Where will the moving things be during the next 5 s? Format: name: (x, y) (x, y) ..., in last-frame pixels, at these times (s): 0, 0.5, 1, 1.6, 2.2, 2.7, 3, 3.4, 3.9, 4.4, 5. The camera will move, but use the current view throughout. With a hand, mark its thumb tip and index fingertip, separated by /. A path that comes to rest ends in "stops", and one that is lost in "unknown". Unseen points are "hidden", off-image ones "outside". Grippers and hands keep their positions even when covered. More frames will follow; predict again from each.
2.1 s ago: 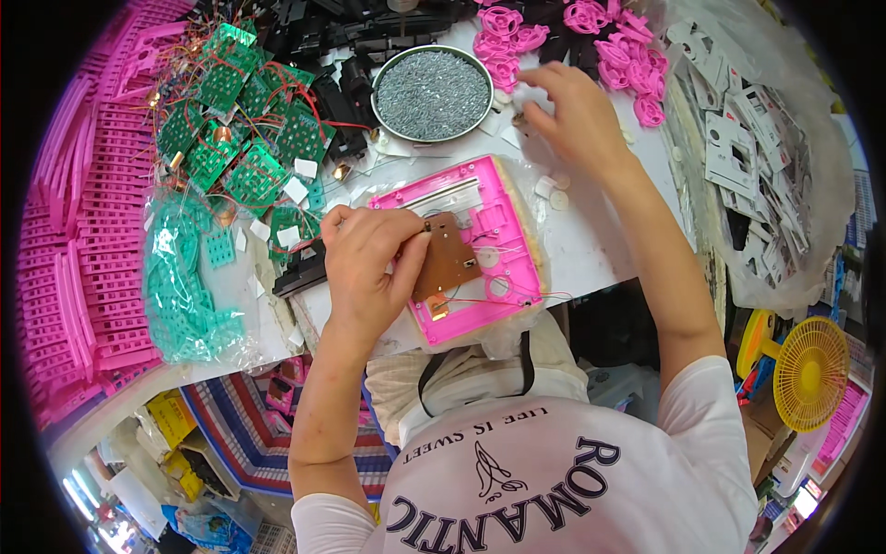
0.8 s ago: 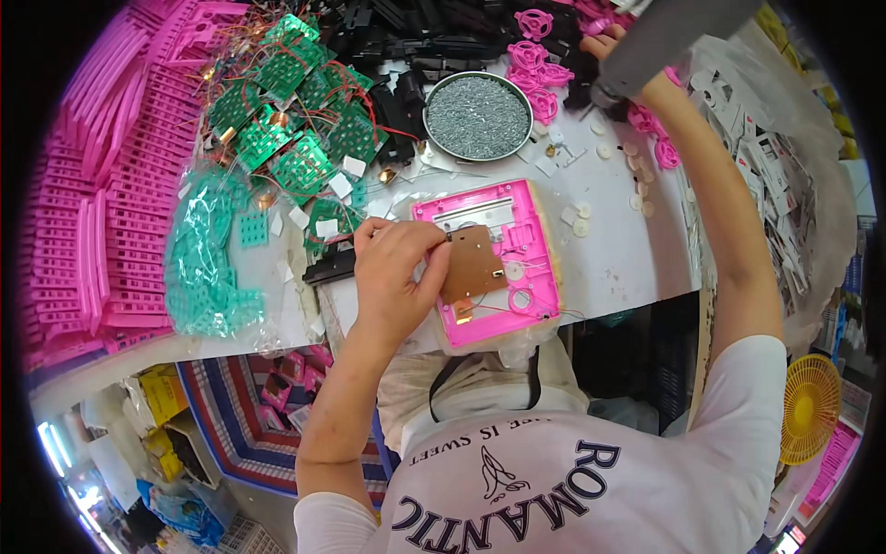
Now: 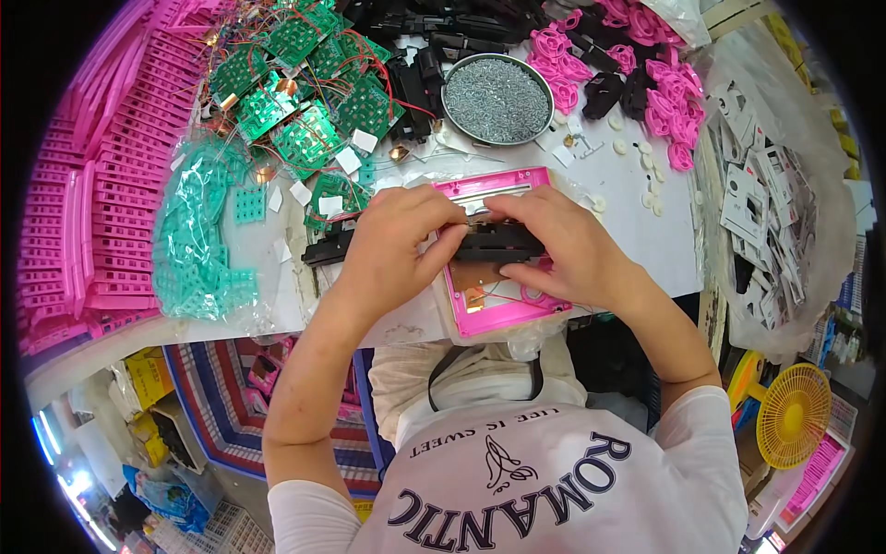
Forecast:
black plastic battery holder: (496, 242) (491, 251) (486, 259) (488, 258) (488, 255) (484, 257) (486, 261) (487, 261) (486, 272) (488, 271) (494, 267)
left hand: (458, 232)/(456, 223) (467, 241)/(468, 232) (452, 270)/(472, 236) (453, 266)/(468, 239) (465, 253)/(461, 240) (463, 241)/(465, 234) (466, 253)/(473, 241) (463, 256)/(472, 242) (481, 250)/(473, 240) (485, 247)/(477, 248) (491, 245)/(484, 244)
right hand: (514, 270)/(491, 204) (518, 274)/(494, 228) (516, 269)/(493, 233) (519, 271)/(489, 231) (510, 269)/(485, 228) (511, 272)/(488, 230) (514, 277)/(490, 232) (516, 275)/(491, 236) (513, 288)/(505, 248) (518, 286)/(510, 252) (514, 291)/(519, 255)

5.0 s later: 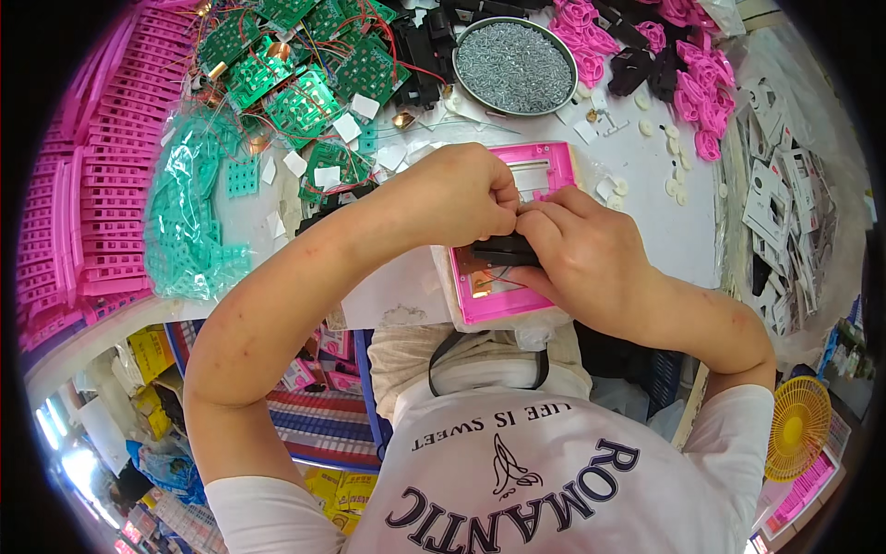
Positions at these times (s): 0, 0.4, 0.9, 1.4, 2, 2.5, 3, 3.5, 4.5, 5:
black plastic battery holder: (507, 248) (516, 244) (515, 251) (511, 231) (514, 234) (511, 204) (512, 193) (510, 194) (496, 196) (494, 199)
left hand: (505, 223)/(497, 221) (501, 227)/(490, 222) (478, 248)/(479, 238) (469, 207)/(470, 194) (470, 214)/(468, 201) (467, 194)/(469, 185) (472, 177)/(475, 170) (475, 176)/(479, 166) (492, 174)/(478, 174) (491, 179)/(483, 182)
right hand: (527, 275)/(535, 236) (529, 276)/(526, 207) (537, 274)/(530, 216) (504, 276)/(508, 197) (526, 258)/(518, 171) (521, 237)/(509, 179) (537, 220)/(528, 166) (537, 220)/(521, 169) (538, 216)/(524, 185) (534, 220)/(521, 189)

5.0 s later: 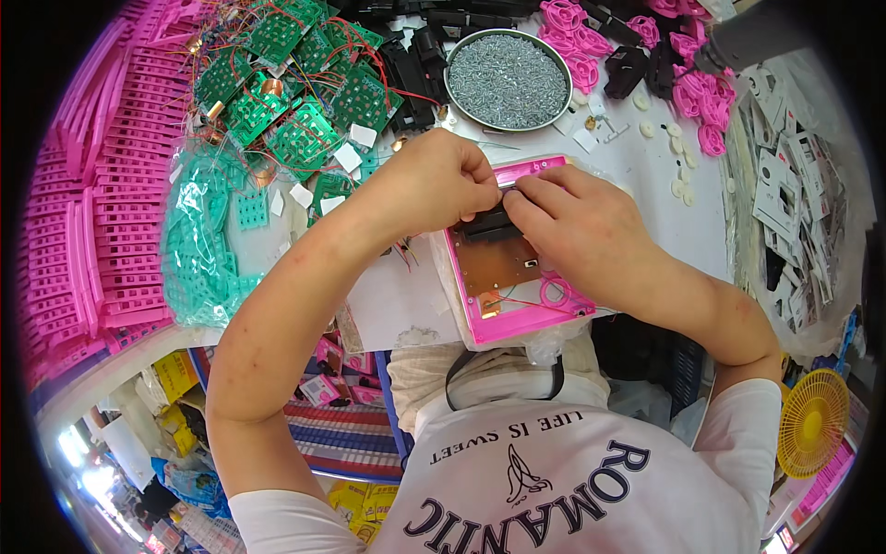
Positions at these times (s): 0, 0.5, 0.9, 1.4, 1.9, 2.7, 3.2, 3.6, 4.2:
black plastic battery holder: (496, 219) (497, 224) (498, 223) (503, 222) (498, 255) stops
left hand: (491, 200)/(484, 202) (495, 200)/(485, 204) (492, 199)/(484, 203) (493, 197)/(485, 199) (479, 238)/(474, 235) (472, 248)/(468, 242) (486, 242)/(470, 238) stops
right hand: (536, 237)/(520, 208) (536, 237)/(521, 208) (539, 237)/(523, 206) (546, 236)/(525, 199) (524, 275)/(511, 242) (526, 277)/(505, 230) (528, 272)/(510, 238) stops

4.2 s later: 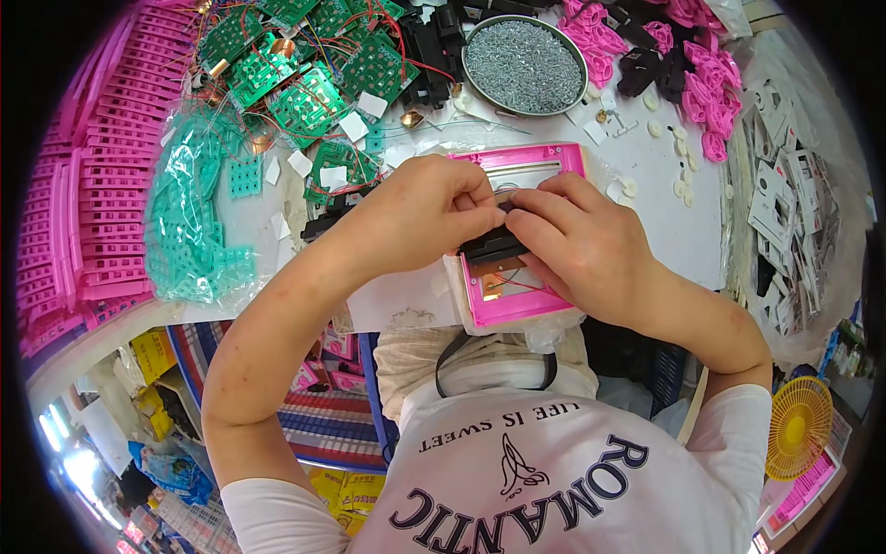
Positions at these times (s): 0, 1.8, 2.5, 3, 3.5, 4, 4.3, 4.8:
black plastic battery holder: (501, 238) (511, 226) (519, 221) (519, 216) (515, 227) (514, 227) (507, 230) (504, 235)
gray electric screwdriver: hidden hidden (728, 43) (784, 253) (792, 224) (781, 230) (763, 208) (733, 219)
left hand: (495, 219)/(475, 224) (530, 72)/(510, 67) (498, 225)/(506, 214) (525, 251)/(523, 241) (496, 217)/(490, 198) (490, 255)/(478, 215) (495, 264)/(491, 222) (499, 261)/(493, 221)
right hand: (533, 255)/(522, 224) outside (651, 75)/outside (733, 307)/(669, 80) (747, 236)/(688, 64) (738, 255)/(682, 77) (627, 217)/(602, 88) (560, 235)/(545, 116)

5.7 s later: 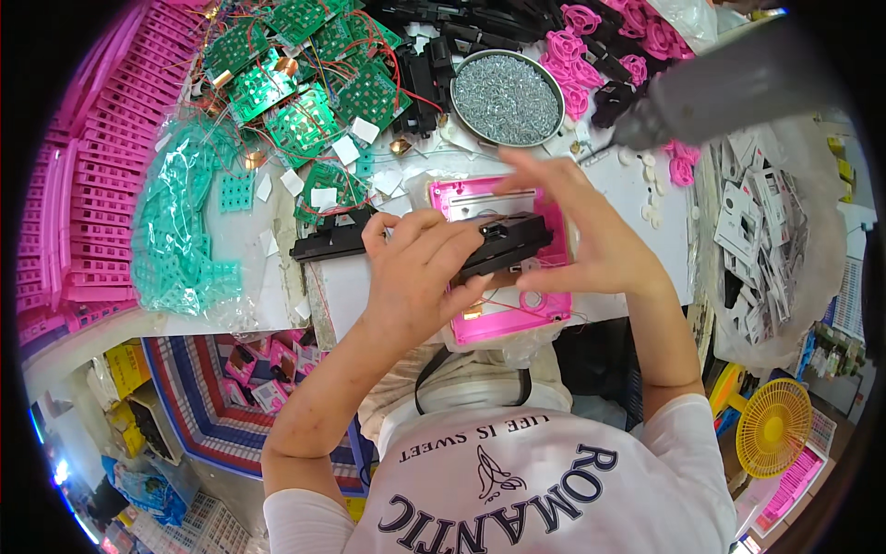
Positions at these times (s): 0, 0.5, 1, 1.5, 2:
black plastic battery holder: (498, 244) (499, 195) (490, 196) (511, 194) (511, 194)
gray electric screwdriver: (727, 86) (727, 86) (727, 86) (727, 86) (738, 121)
left hand: (480, 278)/(478, 234) (481, 270)/(449, 198) (480, 268)/(475, 204) (500, 110)/(495, 102) (514, 161)/(501, 154)
right hand: (520, 272)/(510, 154) (515, 166)/(530, 179) (523, 219)/(512, 186) (631, 252)/(560, 82) (651, 113)/(624, 48)

